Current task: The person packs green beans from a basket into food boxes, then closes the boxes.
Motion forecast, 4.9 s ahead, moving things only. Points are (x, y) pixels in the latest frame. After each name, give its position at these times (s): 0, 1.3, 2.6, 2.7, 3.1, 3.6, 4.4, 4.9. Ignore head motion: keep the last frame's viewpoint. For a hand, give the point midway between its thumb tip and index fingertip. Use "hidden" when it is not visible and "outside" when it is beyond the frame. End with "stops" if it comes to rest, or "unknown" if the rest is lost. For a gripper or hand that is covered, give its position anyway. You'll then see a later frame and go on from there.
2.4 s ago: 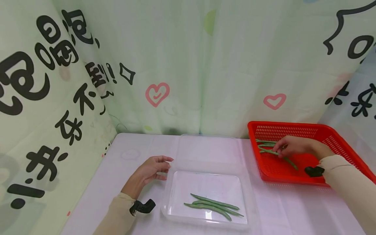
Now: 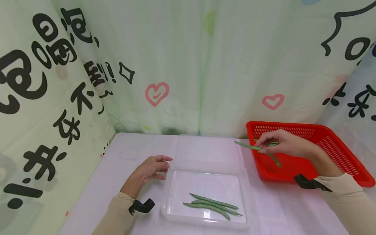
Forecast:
green bean with a hooked end: (260, 149) (233, 169) (211, 192) stops
right hand: (263, 149) (237, 169) (233, 170) (235, 168) (244, 159) (254, 148) (268, 142) (271, 142)

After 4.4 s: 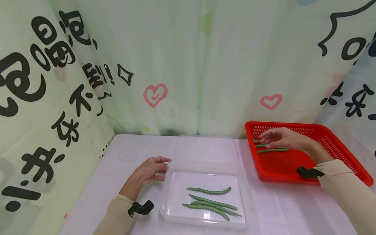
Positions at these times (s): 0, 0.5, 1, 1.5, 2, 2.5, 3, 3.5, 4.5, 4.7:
right hand: (266, 142) (270, 142) (271, 145) (274, 148) (276, 151) (276, 154) (277, 151) (279, 150) (274, 148) (269, 149)

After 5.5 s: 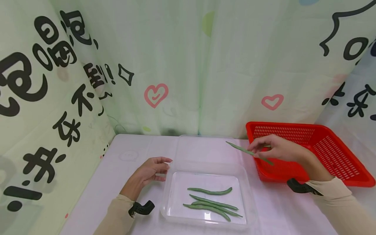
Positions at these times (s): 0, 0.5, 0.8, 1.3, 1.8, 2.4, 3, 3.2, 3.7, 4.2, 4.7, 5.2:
straight green bean: (251, 153) (242, 159) (237, 161) (227, 169) (214, 198) stops
right hand: (255, 153) (248, 159) (244, 161) (235, 168) (228, 172) (242, 158) (255, 145) (259, 141) (264, 138) (267, 138) (270, 142) (272, 145)

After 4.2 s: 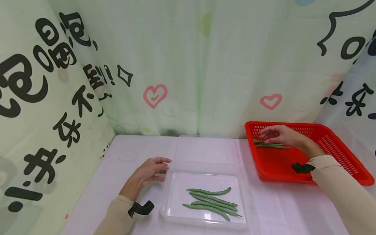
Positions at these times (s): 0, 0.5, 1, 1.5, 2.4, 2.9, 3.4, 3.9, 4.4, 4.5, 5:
slightly curved green bean: (271, 144) (271, 144) (271, 144) (271, 144) (272, 144) (273, 148) (277, 152) (277, 150) (278, 147) (277, 145) (267, 145)
green bean with a bent tip: (273, 146) (273, 146) (273, 146) (273, 146) (273, 146) (272, 147) (273, 152) (276, 154) stops
right hand: (266, 138) (269, 141) (271, 145) (272, 143) (272, 144) (272, 147) (276, 152) (279, 151) (281, 148) (280, 148) (269, 144)

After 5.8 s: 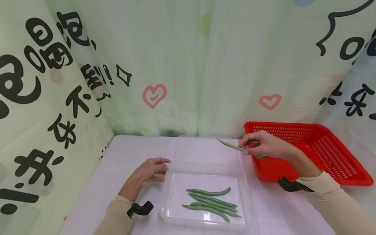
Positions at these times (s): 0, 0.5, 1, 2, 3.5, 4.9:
slightly curved green bean: (241, 149) (228, 159) (217, 172) (210, 199) stops
right hand: (246, 150) (234, 160) (224, 172) (251, 145) (265, 139) (272, 150)

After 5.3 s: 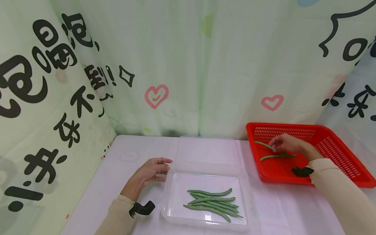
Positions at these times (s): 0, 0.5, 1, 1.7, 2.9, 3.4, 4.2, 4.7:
long wavy green bean: (275, 149) (275, 146) (277, 145) (278, 144) (253, 153) (237, 162) (216, 186) (216, 186)
right hand: (273, 149) (274, 145) (275, 144) (276, 143) (253, 153) (237, 160) (227, 167) (242, 155)

